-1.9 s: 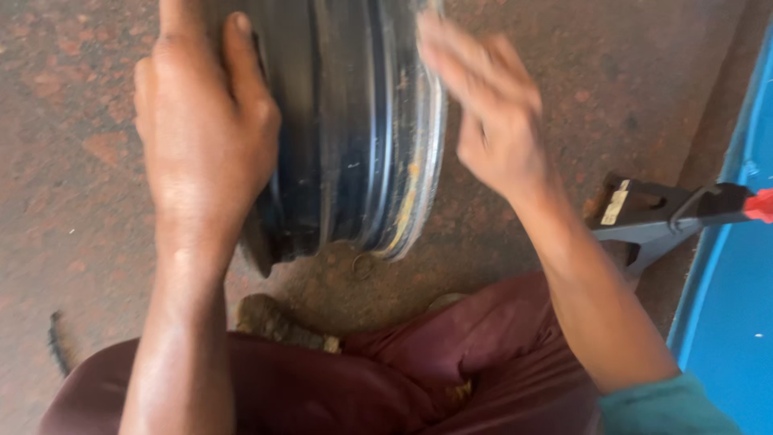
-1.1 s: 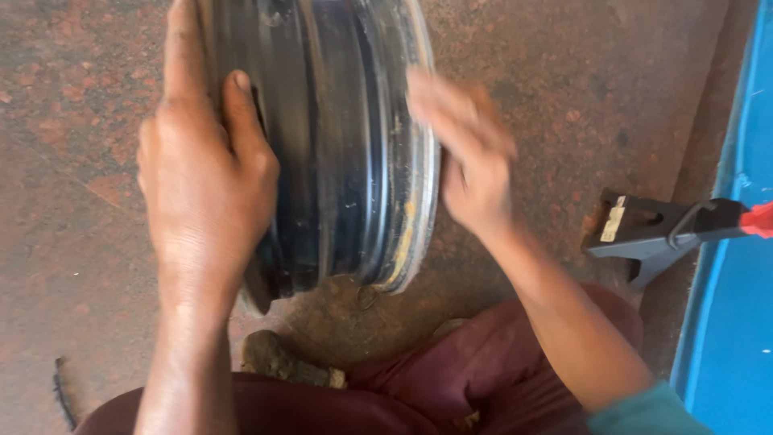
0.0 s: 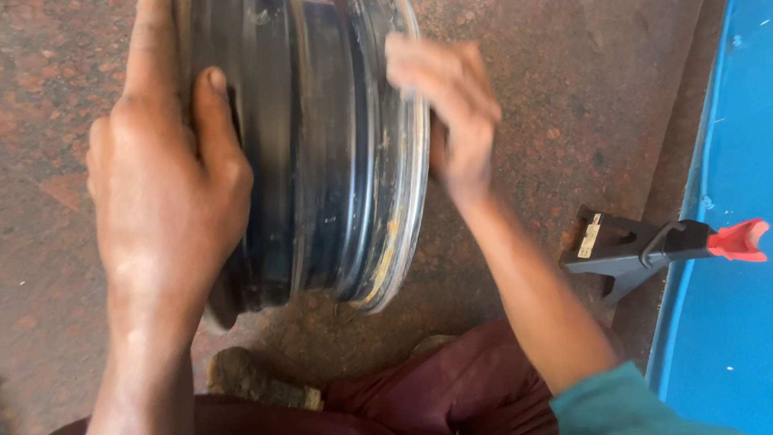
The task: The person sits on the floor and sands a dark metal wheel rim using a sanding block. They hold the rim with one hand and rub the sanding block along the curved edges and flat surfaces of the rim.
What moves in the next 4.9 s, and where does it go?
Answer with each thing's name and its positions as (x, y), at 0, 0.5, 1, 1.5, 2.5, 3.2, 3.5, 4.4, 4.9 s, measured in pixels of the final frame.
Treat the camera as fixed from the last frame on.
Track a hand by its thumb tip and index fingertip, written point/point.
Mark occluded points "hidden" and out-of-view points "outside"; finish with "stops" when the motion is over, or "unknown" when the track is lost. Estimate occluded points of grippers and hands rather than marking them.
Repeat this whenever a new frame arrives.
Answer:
dark metal wheel rim: (302, 147) (307, 126) (316, 115) (298, 134) (297, 130) (323, 112) (325, 80) (326, 111) (348, 100)
folded maroon sandpaper block: hidden hidden hidden hidden hidden hidden outside (438, 111) (517, 243)
left hand: (197, 89)/outside (193, 82)/outside (208, 45)/outside (196, 65)/outside (182, 74)/outside (213, 44)/outside (216, 62)/(165, 9) outside/(207, 28) outside
right hand: (408, 82)/(391, 73) (398, 112)/(395, 108) (430, 75)/(421, 53) (406, 53)/(404, 21) (418, 108)/(397, 93) (411, 131)/(411, 120) outside (437, 117)/(423, 115) (515, 243)/(518, 217)

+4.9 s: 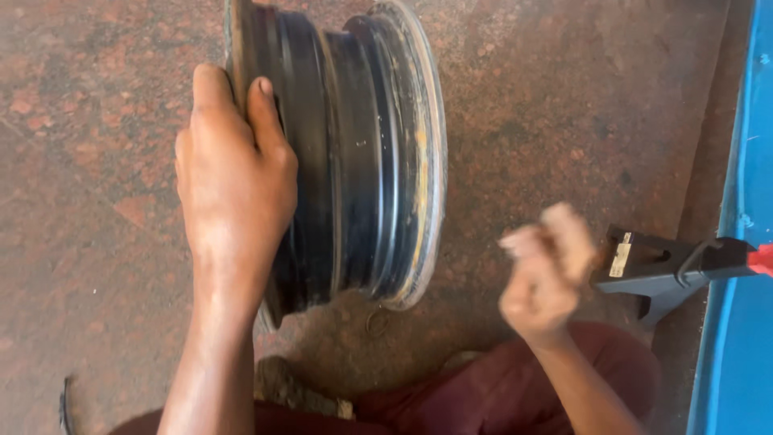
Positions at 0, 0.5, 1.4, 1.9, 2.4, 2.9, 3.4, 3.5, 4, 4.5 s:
dark metal wheel rim: (338, 155) (338, 153) (383, 189) outside outside outside hidden hidden outside outside
folded maroon sandpaper block: (515, 248) (465, 248) (490, 226) (238, 289) outside outside outside outside outside hidden
left hand: (259, 81)/(245, 103) (262, 76)/(252, 116) (301, 183)/(299, 192) outside unknown
right hand: (515, 248)/(509, 224) (454, 248)/(458, 225) (483, 230)/(479, 188) (222, 307)/(205, 302) outside outside outside outside unknown

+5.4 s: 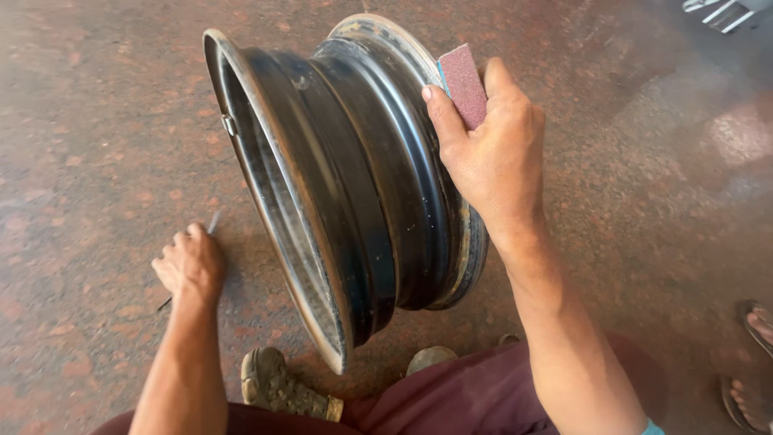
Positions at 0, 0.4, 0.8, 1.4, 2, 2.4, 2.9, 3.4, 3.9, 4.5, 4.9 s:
dark metal wheel rim: (350, 187) (376, 178) (349, 184) (354, 186) (349, 179) (354, 182) (345, 188) (341, 176) (348, 180) (344, 174) (341, 193)
folded maroon sandpaper block: (463, 85) (495, 87) (445, 73) (513, 121) (453, 183) (451, 155) (430, 101) (466, 95) (437, 79) (429, 68) (430, 89)
thin curved black strip: (187, 266) (179, 230) outside hidden hidden hidden hidden hidden hidden hidden hidden
left hand: (209, 243)/(202, 238) (165, 139)/(152, 129) (88, 23)/outside (282, 120)/(233, 49) (279, 103)/(236, 38) (284, 117)/(239, 57) (275, 106)/(226, 40) stops
right hand: (433, 90)/(468, 106) (456, 91)/(494, 103) (409, 74)/(451, 96) (523, 103)/(504, 118) (442, 159)/(438, 148) (455, 139)/(448, 124) (430, 103)/(421, 92) (475, 87)/(465, 71) (469, 110)/(430, 89) (438, 93)/(424, 70) (442, 145)/(424, 125)

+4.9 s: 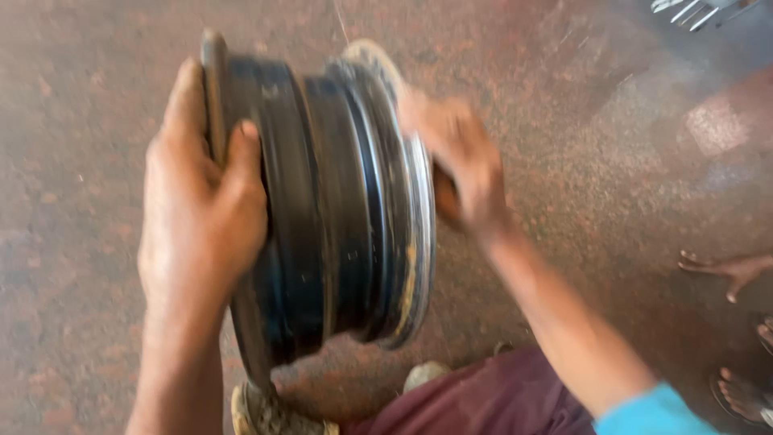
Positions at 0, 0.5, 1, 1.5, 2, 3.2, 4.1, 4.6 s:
dark metal wheel rim: (320, 205) (324, 191) (326, 189) (326, 198) (330, 186) (325, 183) (327, 200) (308, 195)
folded maroon sandpaper block: (406, 91) (408, 115) (406, 93) hidden hidden (430, 145) (426, 161) (388, 94)
left hand: (241, 122)/(187, 53) (238, 136)/(194, 77) (251, 120)/(196, 56) (248, 129)/(187, 64) (247, 126)/(192, 64) (235, 105)/(163, 36) (239, 138)/(179, 71) (220, 110)/(171, 46)
right hand: (423, 148)/(401, 130) (411, 116)/(400, 102) (410, 86)/(389, 83) (393, 132)/(393, 131) (398, 113)/(404, 107) (399, 157)/(408, 148) (404, 168)/(408, 156) (390, 98)/(376, 85)

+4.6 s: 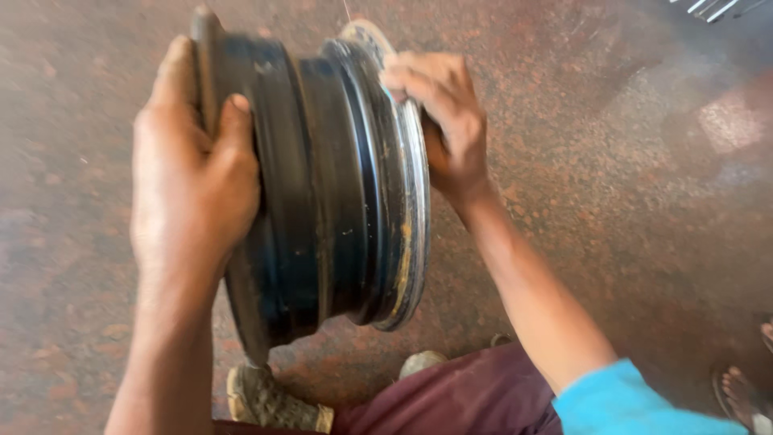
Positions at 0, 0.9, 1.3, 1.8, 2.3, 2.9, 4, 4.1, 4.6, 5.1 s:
dark metal wheel rim: (314, 187) (324, 186) (318, 193) (322, 201) (329, 206) (327, 201) (323, 198) (326, 193) (319, 194) (318, 194)
folded maroon sandpaper block: (394, 89) (471, 144) (420, 168) (440, 203) (436, 181) (433, 199) (425, 187) (418, 112) (421, 184) (465, 170)
left hand: (231, 103)/(185, 42) (237, 83)/(193, 27) (230, 122)/(187, 67) (238, 121)/(181, 63) (240, 116)/(201, 61) (233, 110)/(195, 52) (232, 104)/(175, 43) (234, 106)/(187, 40) (228, 101)/(173, 44) (225, 92)/(192, 30)
right hand: (396, 93)/(382, 81) (476, 153)/(473, 111) (418, 184)/(425, 147) (416, 193)/(433, 182) (413, 170)/(424, 170) (415, 193)/(423, 181) (414, 177)/(415, 173) (405, 118)/(407, 117) (416, 191)/(417, 188) (474, 151)/(471, 146)

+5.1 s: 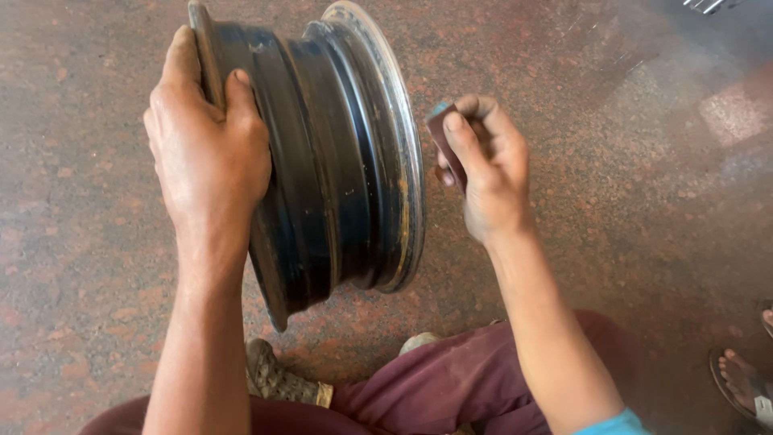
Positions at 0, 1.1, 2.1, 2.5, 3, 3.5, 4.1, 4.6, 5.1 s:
dark metal wheel rim: (314, 160) (328, 183) (328, 183) (328, 183) (328, 183) (341, 176) (343, 168) (336, 157) (336, 160)
folded maroon sandpaper block: (447, 140) (415, 177) (413, 185) (435, 192) (445, 175) (423, 155) (403, 123) (419, 161) (405, 121)
left hand: (233, 72)/(206, 20) (401, 179)/(417, 144) (412, 182)/(413, 144) (420, 180)/(406, 176) (419, 177)/(395, 185) (309, 121)/(233, 71) (295, 99)/(225, 70) (285, 92)/(214, 56) (284, 100)/(214, 65)
right hand: (453, 121)/(451, 119) (419, 171)/(422, 160) (387, 221)/(408, 152) (420, 209)/(422, 178) (449, 179)/(454, 136) (427, 167)/(421, 144) (409, 144)/(403, 122) (420, 169)/(417, 146) (412, 150)/(408, 129)

